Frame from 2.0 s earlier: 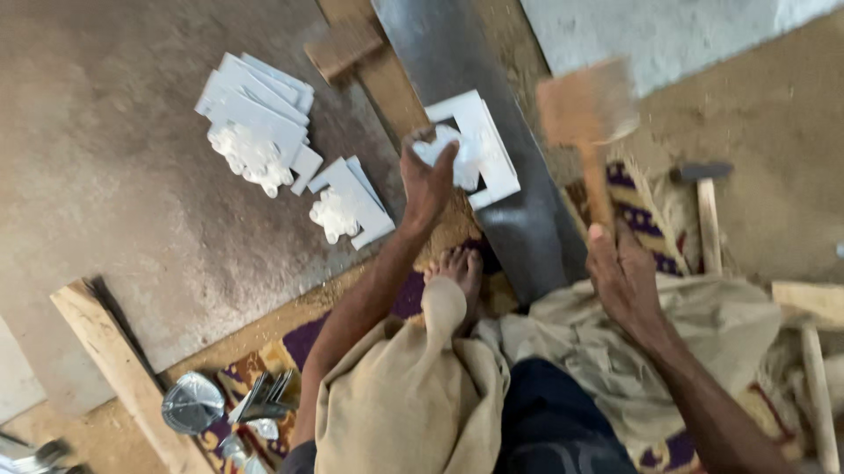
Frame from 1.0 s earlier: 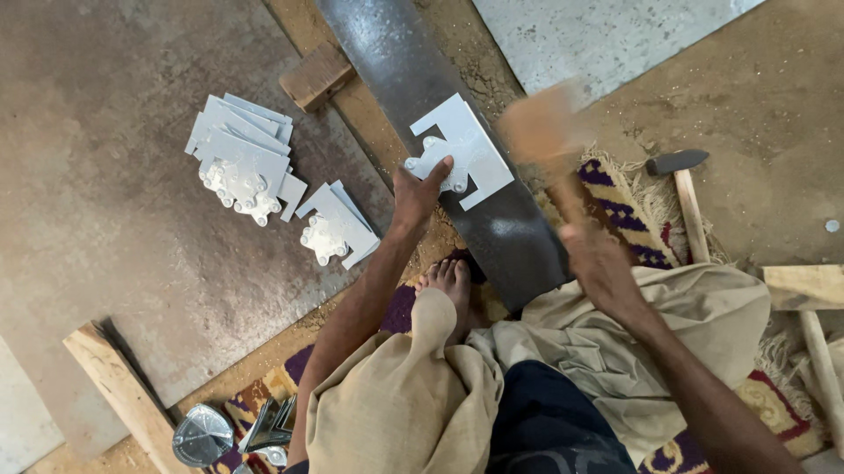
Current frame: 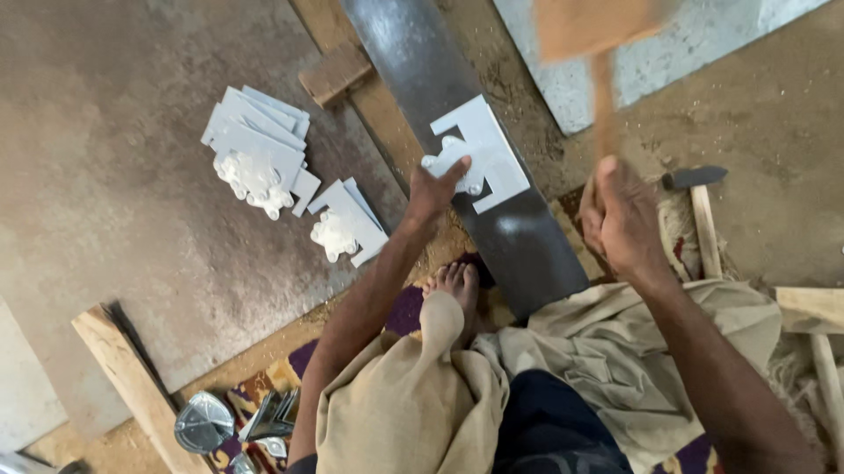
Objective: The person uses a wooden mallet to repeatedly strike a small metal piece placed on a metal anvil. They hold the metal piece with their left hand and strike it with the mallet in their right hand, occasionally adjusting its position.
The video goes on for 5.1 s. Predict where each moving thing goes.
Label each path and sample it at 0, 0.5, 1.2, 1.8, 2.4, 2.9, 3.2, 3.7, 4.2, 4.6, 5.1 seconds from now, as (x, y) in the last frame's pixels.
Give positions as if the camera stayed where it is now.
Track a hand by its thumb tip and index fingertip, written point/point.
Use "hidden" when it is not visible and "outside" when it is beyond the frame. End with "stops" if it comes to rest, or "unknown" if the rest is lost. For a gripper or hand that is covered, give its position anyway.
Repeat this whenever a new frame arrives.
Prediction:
wooden mallet: (600, 39) (627, 31) (513, 148) (533, 184) (497, 172) (517, 184) (514, 186) (512, 188) (513, 189) (514, 187) (455, 140)
notched metal plate with lobed latch: (479, 157) (479, 154) (470, 161) (458, 174) (449, 196) (264, 181) stops
notched metal plate with lobed latch: (347, 225) (347, 225) (347, 225) (347, 225) (347, 225) (347, 225) (346, 226) (337, 227) (431, 179) (434, 179) (440, 177)
left hand: (466, 158)/(459, 161) (468, 156)/(455, 162) (462, 164)/(455, 163) (451, 175)/(445, 178) (444, 198)/(439, 196) (264, 188)/(234, 193) (340, 255)/(301, 219) (305, 238)/(290, 233) (387, 181)/(382, 179) (415, 184)/(410, 180) (418, 167)/(399, 160)
right hand: (601, 171)/(591, 202) (582, 172)/(578, 201) (565, 226)/(569, 215) (559, 270)/(572, 266) (545, 259)/(559, 263) (545, 266)/(556, 277) (542, 268)/(550, 280) (541, 270)/(550, 282) (541, 271)/(550, 276) (535, 265)/(540, 284) (502, 225)/(506, 236)

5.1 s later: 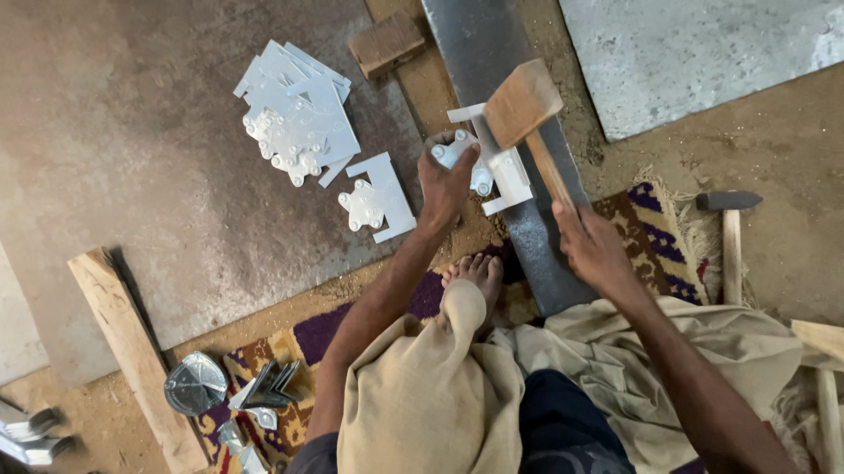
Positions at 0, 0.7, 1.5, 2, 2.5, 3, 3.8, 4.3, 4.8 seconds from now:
wooden mallet: (526, 118) (561, 160) (565, 118) (540, 98) (539, 158) (622, 158) (545, 96) (539, 121) (625, 150)
right hand: (561, 210)/(559, 224) (586, 257)/(589, 257) (562, 218)/(567, 232) (564, 210)/(566, 215) (581, 243)/(585, 253) (595, 254)/(603, 259) (569, 200)/(570, 217) (574, 213)/(580, 213) (602, 248)/(603, 248)

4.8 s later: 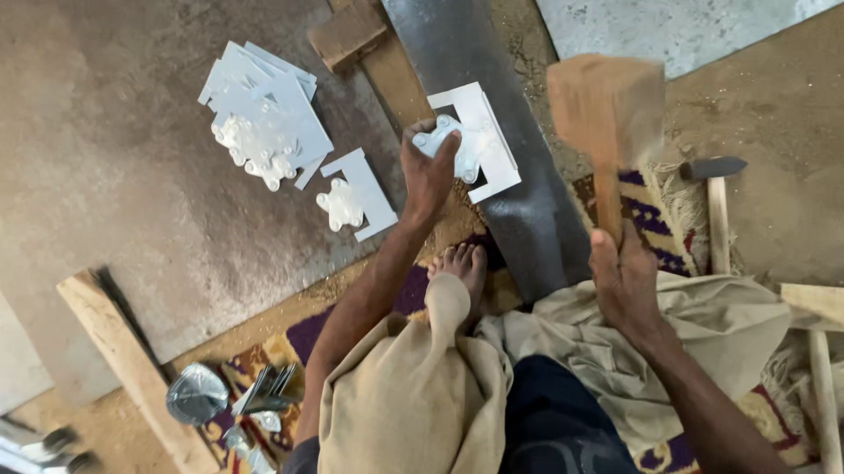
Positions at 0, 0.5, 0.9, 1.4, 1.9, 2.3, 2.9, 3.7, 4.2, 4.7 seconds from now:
wooden mallet: (605, 129) (550, 125) (551, 85) (554, 125) (619, 141) (578, 127) (606, 51) (568, 95) (578, 147) (580, 148)
notched metal plate with lobed latch: (470, 142) (473, 142) (472, 142) (478, 140) (496, 140) (511, 129) (508, 128) (501, 132) (397, 145) (274, 140)
left hand: (456, 133)/(434, 121) (456, 137)/(437, 127) (458, 132)/(436, 123) (459, 132)/(437, 125) (476, 141)/(469, 137) (491, 135)/(483, 134) (493, 130)/(483, 129) (487, 132)/(471, 131) (387, 140)/(379, 136) (352, 217)/(314, 182)
right hand: (588, 232)/(590, 230) (579, 228)/(587, 227) (560, 191)/(568, 196) (576, 230)/(581, 235) (627, 244)/(617, 269) (609, 215)/(604, 241) (596, 163)/(587, 190) (597, 205)/(592, 211) (590, 238)/(588, 266) (581, 240)/(583, 266)

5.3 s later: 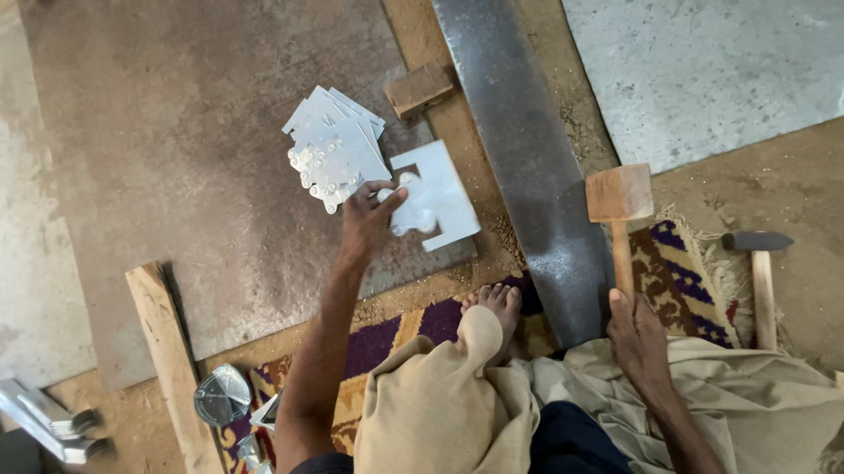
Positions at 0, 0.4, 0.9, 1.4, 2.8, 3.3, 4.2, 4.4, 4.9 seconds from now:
wooden mallet: (618, 208) (612, 212) (559, 149) (583, 166) (545, 151) (618, 159) (628, 174) (571, 167) (558, 142)
notched metal plate with lobed latch: (430, 198) (492, 198) (500, 191) (501, 191) (507, 190) stops
left hand: (402, 199)/(395, 197) (483, 193)/(474, 195) (492, 178)/(471, 172) (494, 180)/(471, 172) (497, 179)/(478, 172) stops
right hand: (615, 292)/(610, 316) (609, 298)/(608, 314) (583, 242)/(581, 255) (594, 269)/(603, 282) (578, 235)/(581, 245) (602, 255)/(601, 267) (611, 275)/(613, 288) (598, 262)/(597, 267) (587, 235)/(592, 246)

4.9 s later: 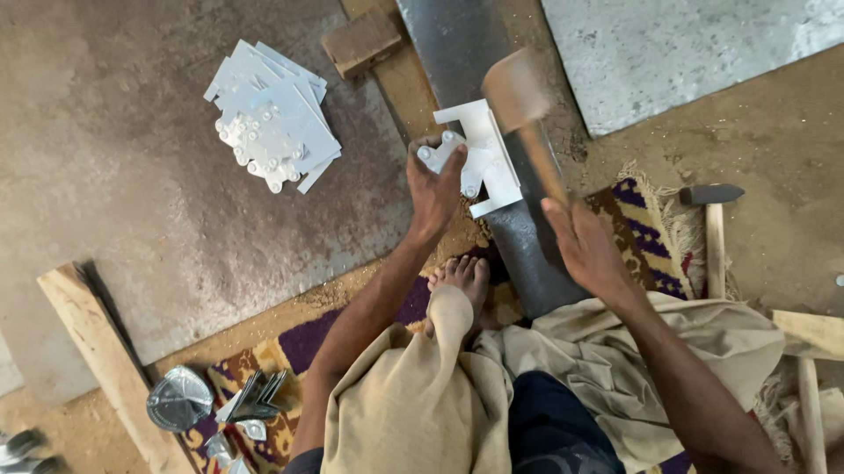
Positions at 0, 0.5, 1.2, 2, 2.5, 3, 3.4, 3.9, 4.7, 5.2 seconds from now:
wooden mallet: (522, 105) (579, 117) (534, 149) (554, 154) (694, 122) (589, 155) (571, 99) (582, 77) (629, 203) (632, 189)
notched metal plate with lobed latch: (473, 158) (474, 157) (478, 156) (481, 157) (499, 153) (508, 149) (505, 147) (503, 149) (365, 161) (301, 168)
left hand: (460, 148)/(441, 141) (463, 145)/(442, 136) (466, 145)/(445, 138) (472, 144)/(448, 140) (498, 151)/(490, 152) (509, 144)/(503, 147) (506, 143)/(490, 141) (502, 145)/(482, 141) (351, 169)/(341, 163) (485, 255)/(462, 205)
right hand: (557, 207)/(560, 217) (578, 230)/(573, 238) (576, 239)/(579, 248) (586, 244)/(586, 259) (666, 252)/(643, 277) (627, 237)/(619, 260) (609, 196)/(603, 220) (603, 201)/(600, 214) (638, 281)/(639, 300) (616, 273)/(635, 261)

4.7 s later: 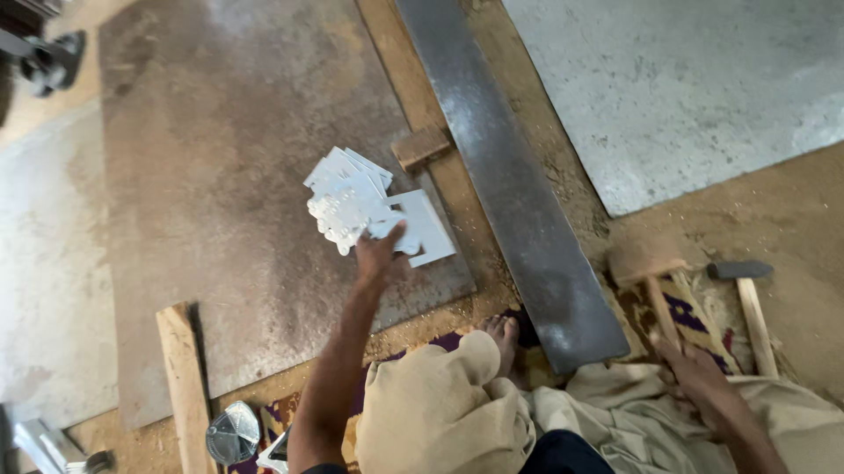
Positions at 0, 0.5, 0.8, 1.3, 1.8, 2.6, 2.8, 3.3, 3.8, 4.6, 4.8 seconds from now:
notched metal plate with lobed latch: (414, 229) (364, 235) (364, 235) (364, 235) (364, 235) (364, 235) (364, 235) (364, 235) (364, 235) (364, 235) (353, 237)
long steel rail anvil: (497, 161) (497, 161) (497, 161) (456, 110) (477, 141) (467, 167) (458, 166) (440, 171) (443, 180) (450, 174) (450, 174)
left hand: (401, 229)/(394, 226) (503, 295)/(484, 253) (552, 355)/(557, 288) (541, 320)/(545, 270) (540, 346)/(550, 280) (544, 350)/(551, 282) (535, 353)/(544, 285) (505, 353)/(510, 296) (494, 346)/(493, 294) (362, 254)/(381, 230) (363, 241)/(377, 227)
right hand: (659, 338)/(664, 360) (624, 317)/(646, 312) (578, 299)/(605, 303) (590, 271)/(597, 274) (572, 280)/(596, 278) (556, 322)/(613, 287) (544, 324)/(604, 298) (514, 330)/(554, 306) (547, 317)/(562, 312) (637, 326)/(659, 340) (646, 333)/(659, 343)

